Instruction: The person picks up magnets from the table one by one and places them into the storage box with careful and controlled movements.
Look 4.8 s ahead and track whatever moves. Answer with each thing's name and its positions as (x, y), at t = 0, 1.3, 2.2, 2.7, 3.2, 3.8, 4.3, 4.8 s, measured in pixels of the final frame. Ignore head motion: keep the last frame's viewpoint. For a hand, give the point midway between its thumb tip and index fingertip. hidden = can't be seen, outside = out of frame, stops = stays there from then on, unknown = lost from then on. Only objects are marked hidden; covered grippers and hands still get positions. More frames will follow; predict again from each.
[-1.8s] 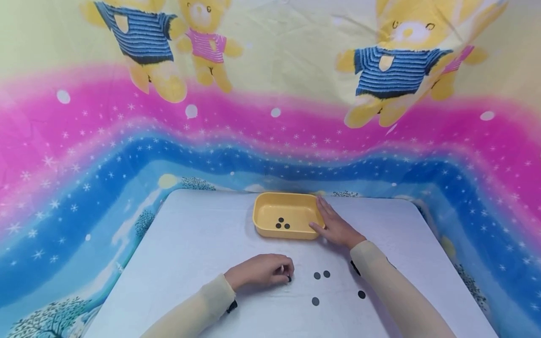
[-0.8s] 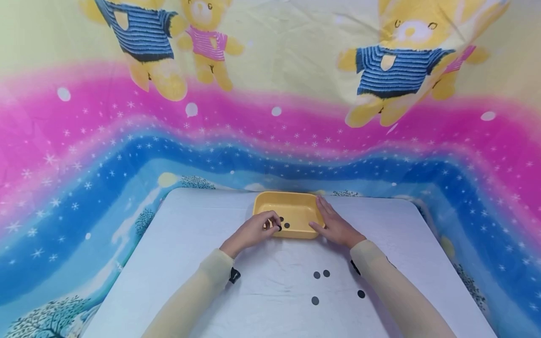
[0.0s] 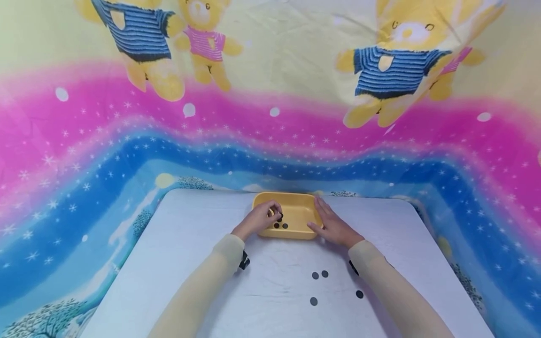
left hand: (283, 216) (290, 214) (289, 216) (289, 213) (287, 206) (271, 204) (267, 211) (268, 212)

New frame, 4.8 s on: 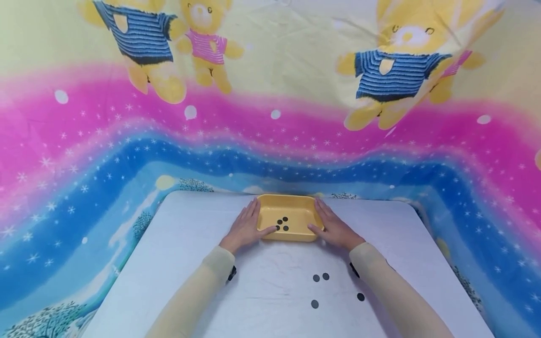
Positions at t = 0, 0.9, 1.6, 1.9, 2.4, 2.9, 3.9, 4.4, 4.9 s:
round black magnet: (325, 276) (325, 276) (325, 276) (325, 276) (325, 275) (325, 276) (320, 272) (313, 256) (310, 238)

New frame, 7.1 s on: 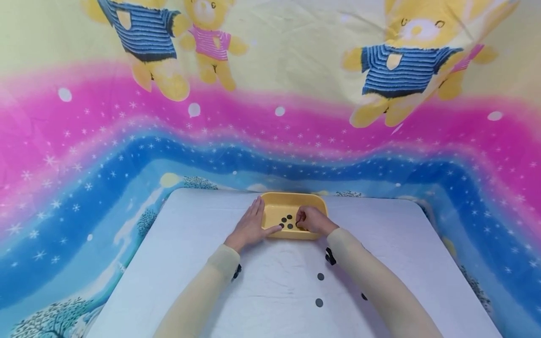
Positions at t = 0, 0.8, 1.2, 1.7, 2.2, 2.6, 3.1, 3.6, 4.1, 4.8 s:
right hand: (300, 224) (300, 225) (299, 220) (300, 218) (310, 223) (318, 233) (321, 254) (324, 271) (322, 276) (324, 279)

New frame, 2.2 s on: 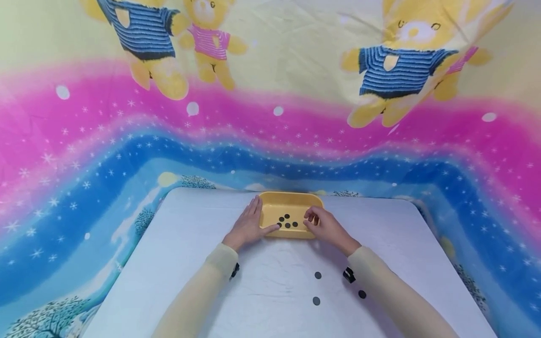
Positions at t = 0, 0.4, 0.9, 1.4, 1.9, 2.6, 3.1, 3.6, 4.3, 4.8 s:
round black magnet: (318, 275) (318, 275) (318, 275) (318, 275) (318, 275) (318, 274) (319, 274) (319, 274) (317, 266) (312, 244)
right hand: (307, 222) (315, 231) (318, 253) (321, 269) (319, 275) (321, 278) (321, 277) (321, 277) (320, 268) (315, 248)

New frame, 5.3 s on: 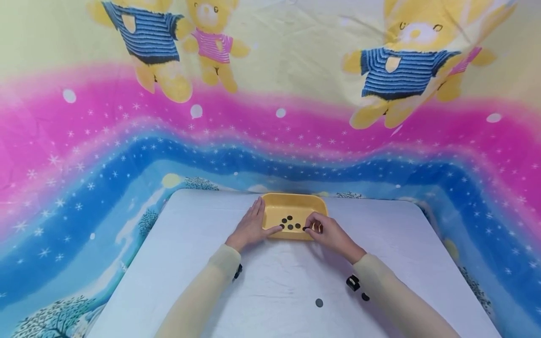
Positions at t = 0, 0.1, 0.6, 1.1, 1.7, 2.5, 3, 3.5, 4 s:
round black magnet: (306, 228) (304, 226) (300, 219) stops
right hand: (309, 231) (307, 228) (304, 221) (301, 217) (300, 218) (301, 218) (300, 216) (298, 211) (305, 214)

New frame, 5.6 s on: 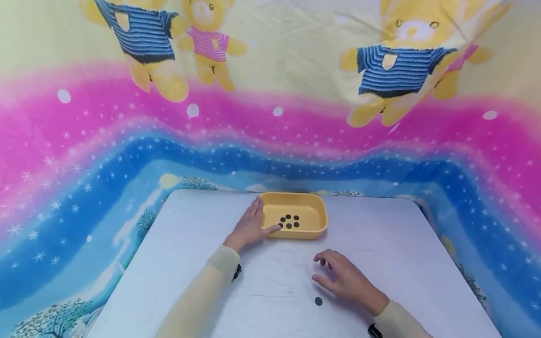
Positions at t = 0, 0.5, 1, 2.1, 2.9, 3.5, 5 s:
round black magnet: (319, 301) (319, 301) (319, 301) (318, 301) (316, 302) (310, 285) (301, 216)
right hand: (316, 271) (315, 287) (317, 296) (320, 304) (318, 304) (314, 288) (304, 219)

